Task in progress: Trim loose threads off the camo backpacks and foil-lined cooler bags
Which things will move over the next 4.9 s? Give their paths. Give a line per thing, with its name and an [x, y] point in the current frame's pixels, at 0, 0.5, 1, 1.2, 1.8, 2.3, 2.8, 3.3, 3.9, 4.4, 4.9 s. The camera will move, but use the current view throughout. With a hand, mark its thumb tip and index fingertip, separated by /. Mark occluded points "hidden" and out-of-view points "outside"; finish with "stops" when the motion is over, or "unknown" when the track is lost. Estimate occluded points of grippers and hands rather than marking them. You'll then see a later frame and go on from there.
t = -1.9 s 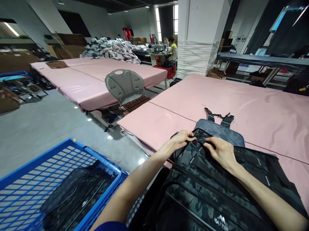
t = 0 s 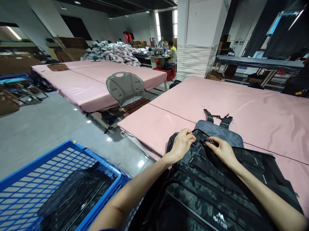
camo backpack with gray lining: [217, 184] [217, 184] [218, 183] [218, 182] [216, 184] [235, 173] [244, 180] [258, 193] [299, 224] [242, 179] [220, 170]
black thread snips: [211, 141] [205, 143] [209, 142] [208, 144] [256, 178] outside outside outside outside outside outside
left hand: [195, 139]/[197, 140] [193, 137]/[194, 139] [168, 129]/[168, 121] [173, 147]/[173, 139] [153, 151]/[154, 150] [187, 118]/[192, 112] outside outside outside [274, 124]/[305, 108] [273, 136]/[260, 135]

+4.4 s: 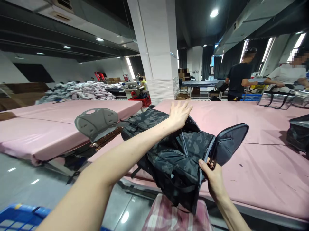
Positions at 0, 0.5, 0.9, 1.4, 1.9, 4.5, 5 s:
camo backpack with gray lining: [171, 153] [170, 157] [169, 157] [169, 156] [208, 135] [169, 178] [180, 182]
black thread snips: [211, 164] [215, 172] [206, 137] [225, 136] [232, 98] [257, 135] [254, 150]
left hand: [182, 120]/[192, 110] [190, 127]/[188, 129] [191, 127]/[188, 129] [188, 124]/[188, 127] unknown
right hand: [201, 161]/[203, 168] [208, 166]/[213, 175] [205, 137]/[208, 135] [220, 142]/[220, 139] [222, 102]/[222, 101] [243, 148]/[251, 150] [239, 151]/[247, 157]

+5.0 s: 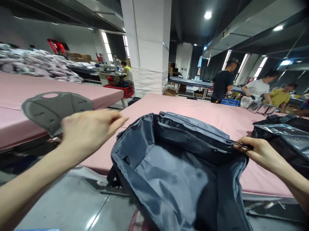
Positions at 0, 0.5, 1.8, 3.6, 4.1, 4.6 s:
camo backpack with gray lining: [181, 173] [183, 170] [183, 165] [184, 171] [193, 161] [192, 163]
black thread snips: [242, 145] [234, 136] [197, 123] [226, 128] [223, 127] hidden
left hand: [135, 122]/[128, 124] [188, 126]/[186, 127] [187, 125]/[187, 127] [196, 132]/[197, 135] [218, 144]/[214, 147] [226, 159]/[223, 158]
right hand: [233, 145]/[236, 150] [222, 139]/[223, 138] [198, 125]/[197, 123] [218, 135]/[218, 129] [216, 131]/[218, 133] unknown

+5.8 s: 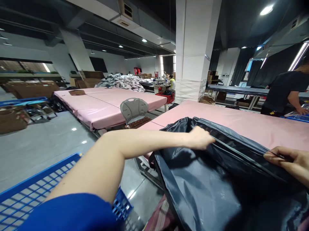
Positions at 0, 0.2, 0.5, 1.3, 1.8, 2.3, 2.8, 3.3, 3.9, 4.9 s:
camo backpack with gray lining: [227, 180] [225, 177] [219, 172] [202, 174] [202, 180] [207, 180] [206, 181] [206, 177] stops
black thread snips: hidden hidden [276, 149] [237, 165] [237, 162] [270, 157] [253, 159] [235, 150] [236, 151] [240, 146]
left hand: [202, 142]/[208, 142] [188, 123]/[193, 122] [189, 122]/[189, 125] [202, 144]/[206, 146] [226, 150]/[221, 152] [226, 147]/[224, 150] [223, 148]/[223, 152] [217, 145]/[219, 148] [214, 138]/[211, 138] [212, 136]/[209, 139]

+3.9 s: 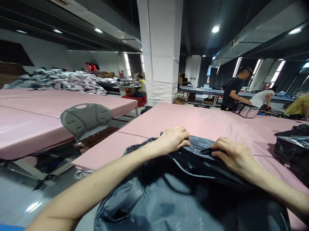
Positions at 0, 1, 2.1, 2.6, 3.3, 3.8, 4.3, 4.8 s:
camo backpack with gray lining: [191, 187] [189, 187] [213, 175] [203, 170] [191, 164] [190, 167] [185, 168] [186, 169]
black thread snips: [212, 151] [215, 146] [263, 140] outside [243, 188] [211, 141] [196, 142] [190, 143]
left hand: [192, 142]/[189, 141] [190, 139]/[187, 143] [210, 150]/[208, 151] unknown
right hand: [216, 150]/[214, 151] [223, 144]/[219, 144] [271, 145]/[264, 142] outside [242, 181]/[231, 166] [208, 144]/[208, 133] [197, 142]/[196, 138] [195, 144]/[193, 140]

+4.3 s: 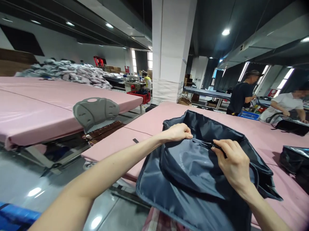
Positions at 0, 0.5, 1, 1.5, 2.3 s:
black thread snips: [214, 146] [208, 146] [206, 144] [201, 145] [201, 144]
right hand: [215, 146]/[214, 142] [213, 147]/[210, 144] [211, 146]/[209, 143] [208, 145]/[206, 143] [208, 143]/[205, 143]

